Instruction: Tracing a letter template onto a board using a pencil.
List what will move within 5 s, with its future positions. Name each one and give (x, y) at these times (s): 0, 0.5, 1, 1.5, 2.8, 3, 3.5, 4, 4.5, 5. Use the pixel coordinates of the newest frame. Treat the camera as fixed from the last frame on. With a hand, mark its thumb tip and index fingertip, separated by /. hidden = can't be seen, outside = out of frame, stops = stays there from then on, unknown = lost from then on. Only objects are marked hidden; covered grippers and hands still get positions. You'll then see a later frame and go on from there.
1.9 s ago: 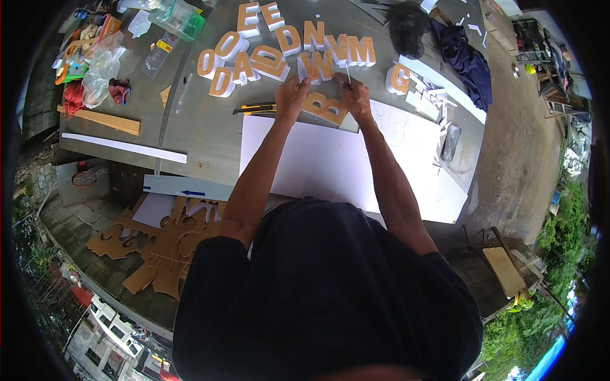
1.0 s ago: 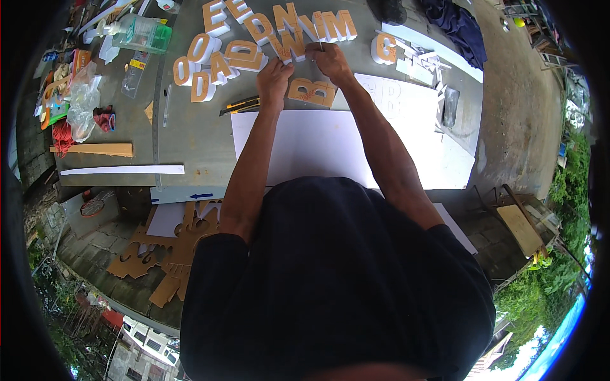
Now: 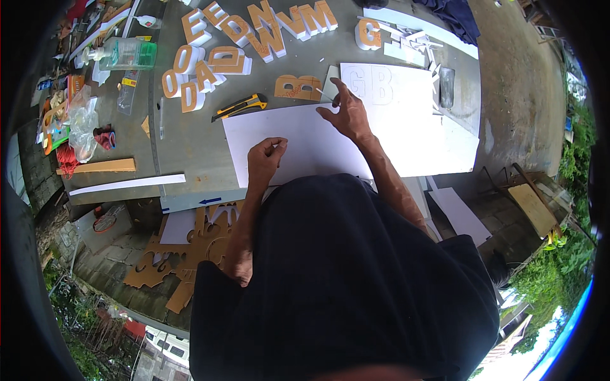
brown and white letter B: (297, 88) (344, 68) (418, 105) (407, 101) (197, 126) (191, 131) stops
brown and white letter G: (368, 34) (368, 34) (368, 28) (367, 36) (198, 153) stops
thin pencil-like pen refill: (322, 93) (366, 81) (399, 98) (430, 117) hidden hidden (284, 107) (300, 112) (273, 94) outside
clear pen barrel: (161, 117) (161, 117) (161, 117) (161, 117) (161, 117) (161, 117) (162, 118) (163, 119) (163, 120) (235, 38)
left hand: (286, 143)/(286, 143) (304, 103)/(299, 92) (372, 52)/(364, 30) (367, 56)/(375, 35) (216, 163)/(183, 150) (171, 156)/(160, 146) (171, 105)/(166, 104) (171, 110)/(169, 103) (157, 112)/(157, 107) (214, 21)/(221, 18)
right hand: (319, 112)/(333, 81) (344, 87)/(359, 77) (420, 114)/(416, 114) (412, 112)/(408, 108) (212, 139)/(218, 116) (216, 128)/(218, 111) (293, 119)/(292, 122) (305, 123)/(302, 127) (279, 107)/(276, 112) (292, 19)/(282, 24)

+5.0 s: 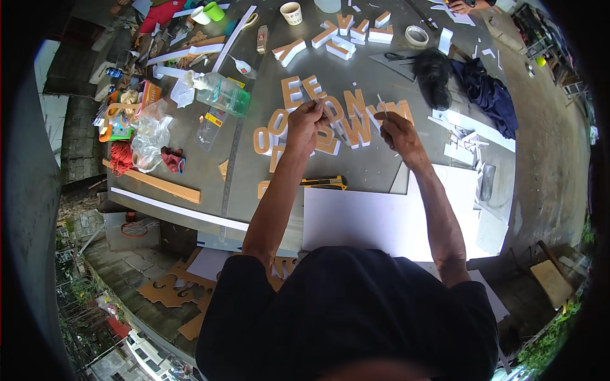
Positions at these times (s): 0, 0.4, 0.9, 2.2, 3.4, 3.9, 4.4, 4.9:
thin pencil-like pen refill: (381, 103) (388, 70) (367, 72) (367, 74) (367, 74) hidden hidden hidden
clear pen barrel: (335, 124) (368, 92) (370, 83) (370, 80) (370, 80) (370, 80) hidden hidden
yellow and black utility knife: (324, 182) (324, 182) (324, 182) (324, 182) (324, 182) (324, 182) (319, 186) (374, 190)
left hand: (321, 102)/(326, 100) (354, 71)/(354, 74) (361, 74)/(357, 76) (401, 158)/(399, 155) (380, 248)/(377, 240) (337, 233)/(327, 224) (336, 239)/(328, 227) (335, 243)/(327, 231)
right hand: (388, 123)/(377, 123) (393, 80)/(393, 82) (376, 77)/(371, 73) (428, 190)/(417, 193) (478, 205)/(477, 201) (395, 202)/(393, 192) (329, 180)/(326, 172) (377, 197)/(377, 188)

